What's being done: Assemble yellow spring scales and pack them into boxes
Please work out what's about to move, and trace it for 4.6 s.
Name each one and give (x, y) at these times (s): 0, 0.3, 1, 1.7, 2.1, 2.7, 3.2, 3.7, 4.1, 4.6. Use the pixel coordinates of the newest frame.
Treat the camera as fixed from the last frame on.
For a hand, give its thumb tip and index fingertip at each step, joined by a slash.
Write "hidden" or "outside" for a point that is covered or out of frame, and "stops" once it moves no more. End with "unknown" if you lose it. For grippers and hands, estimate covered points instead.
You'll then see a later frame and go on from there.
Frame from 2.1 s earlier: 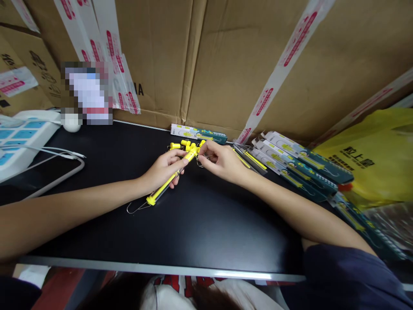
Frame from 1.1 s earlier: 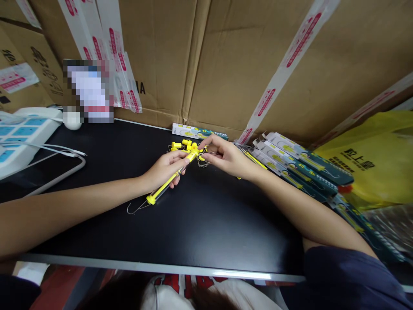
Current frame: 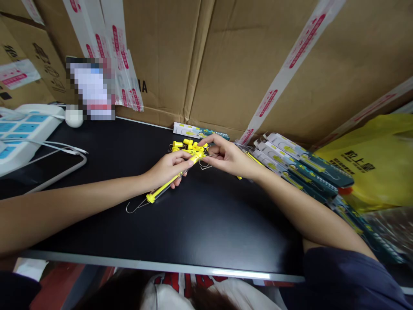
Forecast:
yellow spring scale with clear tube: (176, 176) (174, 181) (171, 183) (172, 180) (171, 179) (169, 179) (170, 177) (176, 180) (178, 177) (203, 158)
left hand: (194, 162)/(194, 162) (193, 166)/(190, 168) (196, 160)/(188, 164) (189, 154)/(186, 161) (188, 153)/(190, 162) (188, 153)/(190, 165) (192, 150)/(188, 168) (197, 162)/(191, 158) (197, 160)/(190, 154) (203, 173)/(202, 167)
right hand: (203, 160)/(199, 150) (200, 159)/(201, 160) (195, 161)/(197, 155) (191, 158)/(198, 161) (192, 159)/(201, 160) (195, 158)/(201, 163) (195, 157)/(200, 162) (195, 160)/(198, 159) (197, 163)/(193, 161) (213, 134)/(205, 141)

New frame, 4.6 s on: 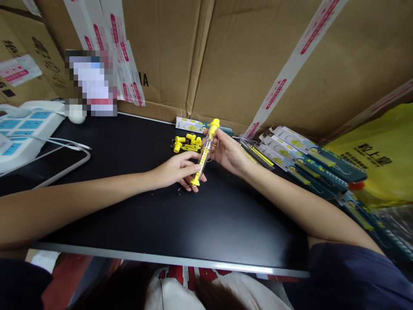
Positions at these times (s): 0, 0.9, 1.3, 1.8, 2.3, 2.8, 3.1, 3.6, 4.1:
yellow spring scale with clear tube: (206, 152) (226, 135) (224, 137) (220, 141) (228, 138) (225, 145) (233, 138) (234, 138) (228, 143)
left hand: (207, 168)/(205, 162) (206, 180)/(204, 179) (206, 172)/(197, 180) (203, 174)/(196, 173) (194, 181)/(186, 187) (199, 190)/(186, 196) (197, 193)/(183, 195) (196, 196)/(182, 198) (198, 192)/(184, 195)
right hand: (217, 127)/(208, 136) (246, 105)/(230, 116) (244, 104)/(226, 119) (243, 104)/(224, 123) (248, 101)/(228, 117) (240, 107)/(224, 127) (247, 100)/(230, 120) stops

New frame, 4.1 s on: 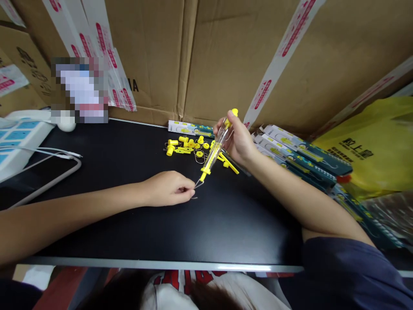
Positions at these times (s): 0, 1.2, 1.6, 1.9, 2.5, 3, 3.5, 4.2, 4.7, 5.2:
yellow spring scale with clear tube: (218, 145) (179, 166) (180, 160) (172, 161) (170, 160) (178, 168) (179, 168) (173, 167) (170, 170) (175, 177)
long white and teal product box: (307, 150) (301, 136) (302, 126) (260, 164) (243, 169) (237, 184) (245, 184) (247, 170) (253, 171) (248, 172)
left hand: (192, 194)/(178, 198) (191, 165)/(194, 148) (185, 164)/(195, 148) (183, 161)/(186, 145) (184, 163)/(182, 161) (185, 170)/(188, 169) (193, 172)/(194, 162) (185, 168)/(183, 166) (183, 173)/(181, 168) (191, 177)/(188, 175)
right hand: (233, 104)/(217, 122) (264, 128)/(273, 123) (271, 126)/(280, 119) (214, 170)/(213, 163) (202, 172)/(199, 161) (201, 175)/(193, 158) (196, 176)/(194, 157) (204, 171)/(206, 159) (204, 174)/(208, 164) (201, 180)/(204, 172)

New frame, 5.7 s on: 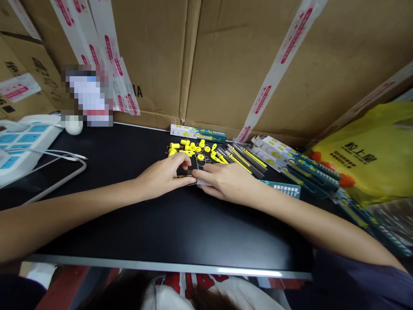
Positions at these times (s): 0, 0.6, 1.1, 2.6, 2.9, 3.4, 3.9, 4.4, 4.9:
yellow spring scale with clear tube: (181, 178) (198, 151) (196, 175) (193, 182) (195, 177) (195, 186) (195, 188) hidden hidden
long white and teal product box: (248, 184) (264, 166) (243, 185) (236, 190) (236, 187) (235, 190) (235, 189) (234, 187) (233, 180)
left hand: (194, 180)/(189, 169) (179, 153)/(174, 149) (193, 180)/(189, 173) (189, 188)/(183, 184) (190, 182)/(184, 180) (192, 191)/(187, 189) (191, 191)/(186, 191) (191, 188)/(189, 190) (192, 169)/(186, 171)
right hand: (201, 185)/(197, 178) (217, 161)/(212, 151) (201, 187)/(194, 170) (196, 193)/(194, 179) (197, 190)/(197, 176) (197, 205)/(196, 184) (199, 203)/(197, 186) (196, 195)/(196, 182) (200, 186)/(198, 170)

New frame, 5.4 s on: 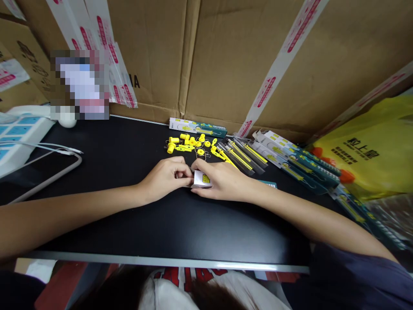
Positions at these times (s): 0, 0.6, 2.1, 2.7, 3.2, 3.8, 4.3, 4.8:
left hand: (191, 178)/(189, 184) (192, 179)/(191, 164) (193, 173)/(192, 162) (192, 171)/(190, 170) (195, 173)/(191, 169) (198, 182)/(203, 151) (203, 215)/(207, 160) (202, 188)/(204, 151)
right hand: (195, 189)/(194, 176) (191, 192)/(192, 169) (194, 184)/(194, 170) (195, 184)/(196, 170) (196, 184)/(196, 170) (198, 177)/(202, 163) (198, 177)/(201, 165) (196, 180)/(199, 165)

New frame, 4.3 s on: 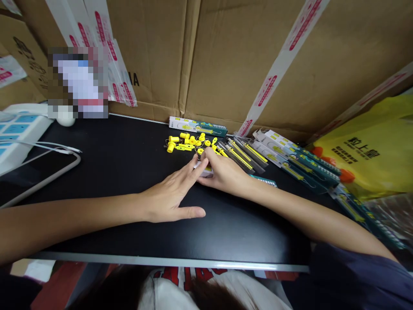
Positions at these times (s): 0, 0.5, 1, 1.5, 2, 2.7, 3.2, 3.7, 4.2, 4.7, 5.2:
long white and teal product box: (234, 177) (233, 178) (230, 176) (229, 181) (233, 183) (209, 165) (213, 156) (211, 156) (214, 151) (212, 151) (194, 142)
left hand: (203, 215)/(208, 159) (202, 188)/(204, 150) (206, 212)/(204, 162) (191, 177)/(197, 152) (192, 178)/(194, 166) (186, 152)/(182, 123) (195, 198)/(215, 162) (195, 195)/(210, 199) (195, 195)/(211, 198) (196, 193)/(213, 198) (197, 203)/(215, 200)
right hand: (198, 176)/(201, 165) (196, 180)/(199, 164) (198, 179)/(202, 171) (199, 180)/(199, 168) (226, 189)/(225, 178) (196, 164)/(198, 160) (206, 142)/(202, 143) (203, 149)/(199, 149) (205, 145)/(199, 146) (203, 149)/(198, 151) unknown

